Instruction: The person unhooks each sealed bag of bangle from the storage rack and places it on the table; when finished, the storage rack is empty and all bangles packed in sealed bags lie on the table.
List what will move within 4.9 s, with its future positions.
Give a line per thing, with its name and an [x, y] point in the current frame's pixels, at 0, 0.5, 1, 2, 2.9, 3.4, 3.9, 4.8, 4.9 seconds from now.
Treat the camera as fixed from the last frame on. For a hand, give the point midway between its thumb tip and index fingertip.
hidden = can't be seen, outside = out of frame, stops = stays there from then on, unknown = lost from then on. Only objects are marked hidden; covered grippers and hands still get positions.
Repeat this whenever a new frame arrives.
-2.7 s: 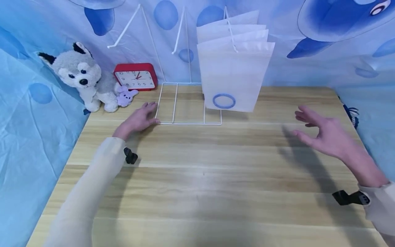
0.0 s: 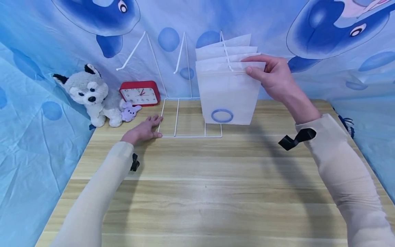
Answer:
white sealed bag with blue bangle: [229, 95] [233, 99] [244, 104] [315, 117] hidden hidden [321, 117] [315, 117] [315, 117]
right hand: [242, 63] [248, 65] [266, 72] [341, 91] unknown

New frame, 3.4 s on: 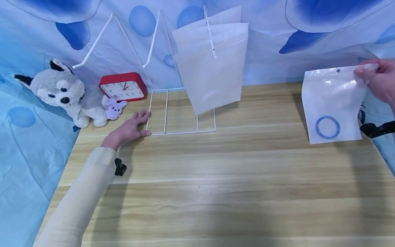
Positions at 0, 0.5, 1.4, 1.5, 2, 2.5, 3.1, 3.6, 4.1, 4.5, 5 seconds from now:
white sealed bag with blue bangle: hidden [329, 107] [321, 108] [321, 108] [319, 109] [343, 104] stops

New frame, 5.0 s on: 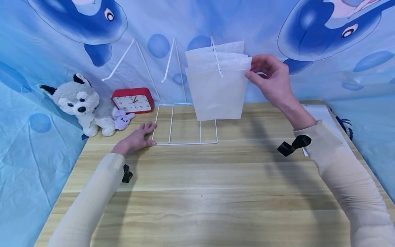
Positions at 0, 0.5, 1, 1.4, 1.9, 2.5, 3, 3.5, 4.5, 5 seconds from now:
white sealed bag with white bangle: [218, 90] [219, 92] [219, 91] [219, 91] [218, 91] [219, 95] [220, 99] [221, 102] [238, 113] [266, 121]
right hand: [246, 66] [239, 64] [231, 61] [228, 60] [222, 62] [224, 63] [226, 68] [227, 71] [250, 82] [284, 94]

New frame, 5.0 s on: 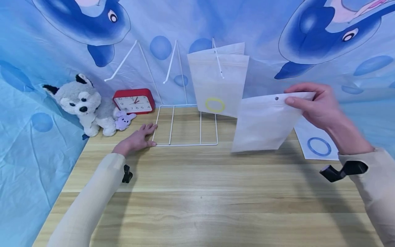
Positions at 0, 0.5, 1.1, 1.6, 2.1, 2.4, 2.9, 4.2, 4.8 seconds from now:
white sealed bag with white bangle: [267, 123] [289, 130] [288, 123] [280, 125] [274, 126] [274, 127] [273, 127] [270, 127] [269, 127]
right hand: [285, 96] [311, 106] [304, 93] [288, 93] [278, 99] [278, 99] [276, 99] [274, 99] [286, 100]

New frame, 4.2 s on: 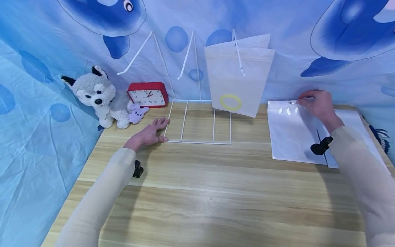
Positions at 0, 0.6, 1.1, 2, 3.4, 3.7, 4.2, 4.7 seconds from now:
white sealed bag with white bangle: [293, 130] [300, 143] stops
white sealed bag with yellow bangle: [238, 80] [238, 80] [238, 80] [236, 79] [238, 89] [239, 92] [240, 100] [242, 102]
right hand: [298, 98] [314, 101] [285, 79] [258, 50] [251, 54] [254, 59] [257, 66] [261, 67]

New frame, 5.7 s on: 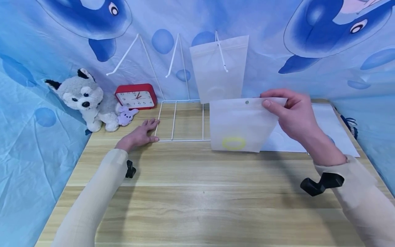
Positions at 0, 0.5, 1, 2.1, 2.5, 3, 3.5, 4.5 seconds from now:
white sealed bag with yellow bangle: [242, 125] [245, 142] [250, 179] [240, 173] [240, 175] stops
right hand: [261, 99] [266, 121] [273, 155] [243, 137] [241, 139] [239, 139] [238, 142] [237, 144]

